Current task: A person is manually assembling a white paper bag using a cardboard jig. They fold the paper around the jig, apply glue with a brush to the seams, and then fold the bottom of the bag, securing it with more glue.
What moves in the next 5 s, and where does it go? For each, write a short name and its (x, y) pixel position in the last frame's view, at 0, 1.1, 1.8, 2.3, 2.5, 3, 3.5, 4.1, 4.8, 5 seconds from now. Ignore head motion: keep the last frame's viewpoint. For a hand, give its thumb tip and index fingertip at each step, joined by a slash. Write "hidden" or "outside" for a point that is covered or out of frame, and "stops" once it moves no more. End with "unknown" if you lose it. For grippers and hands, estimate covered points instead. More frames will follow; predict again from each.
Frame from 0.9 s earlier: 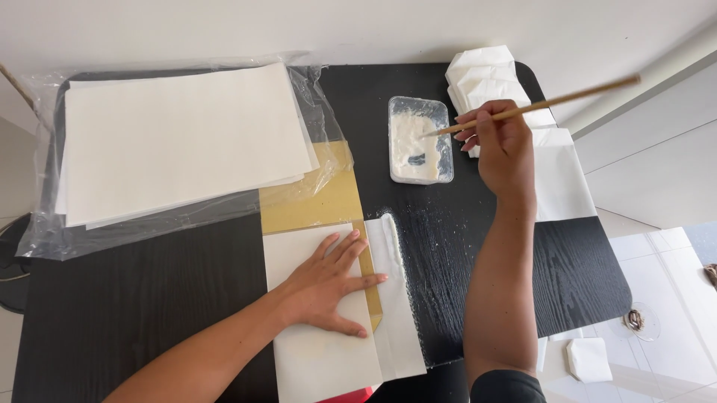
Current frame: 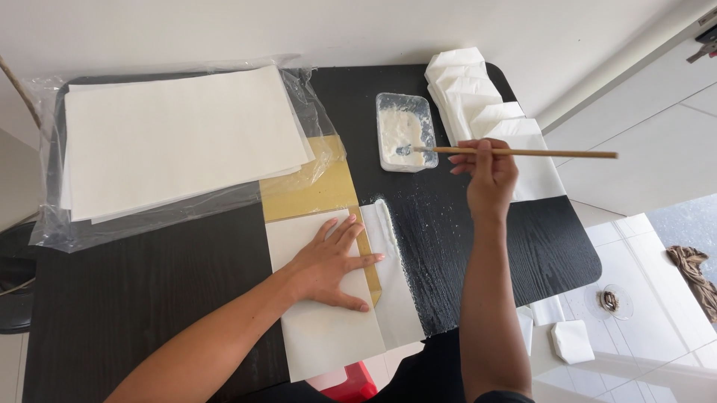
wooden-handled glue brush: (509, 152) (491, 287) (473, 263) (494, 269) (496, 273) (497, 262) (469, 238) (502, 270) (510, 283) (527, 297)
left hand: (370, 315)/(377, 261) (370, 307)/(388, 284) (371, 304)/(389, 282) (370, 303)/(388, 282) (370, 303)/(388, 282) (369, 304)/(389, 282) (372, 303)/(389, 281) (369, 309)/(390, 296) (363, 313)/(396, 312) (358, 313)/(394, 313)
right hand: (486, 142)/(470, 143) (450, 266)/(436, 263) (438, 254)/(426, 253) (455, 261)/(445, 261) (454, 253)/(441, 254) (453, 256)/(443, 260) (434, 235)/(425, 241) (451, 262)/(441, 267) (466, 282)/(453, 285) (466, 288)/(457, 283)

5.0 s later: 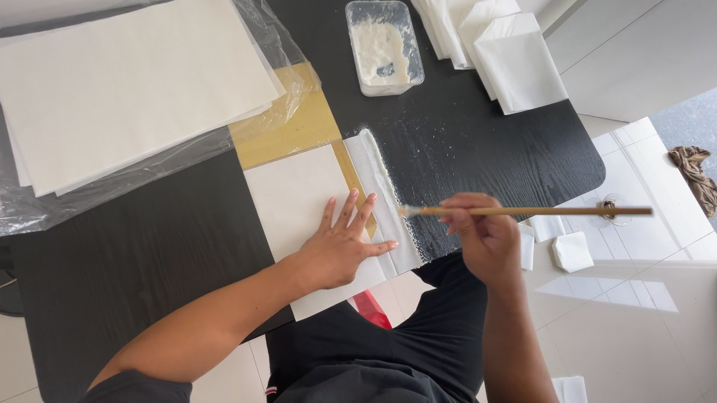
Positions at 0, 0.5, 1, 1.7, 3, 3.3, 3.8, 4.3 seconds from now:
wooden-handled glue brush: (527, 210) (496, 224) (505, 233) (487, 213) (513, 249) (511, 261) (516, 206) (469, 161)
right hand: (462, 210)/(452, 206) (440, 224)/(438, 226) (445, 218)/(440, 221) (431, 219)/(430, 223) (453, 254)/(449, 264) (443, 245)/(442, 250) (458, 233)/(453, 242) (423, 187)/(423, 193)

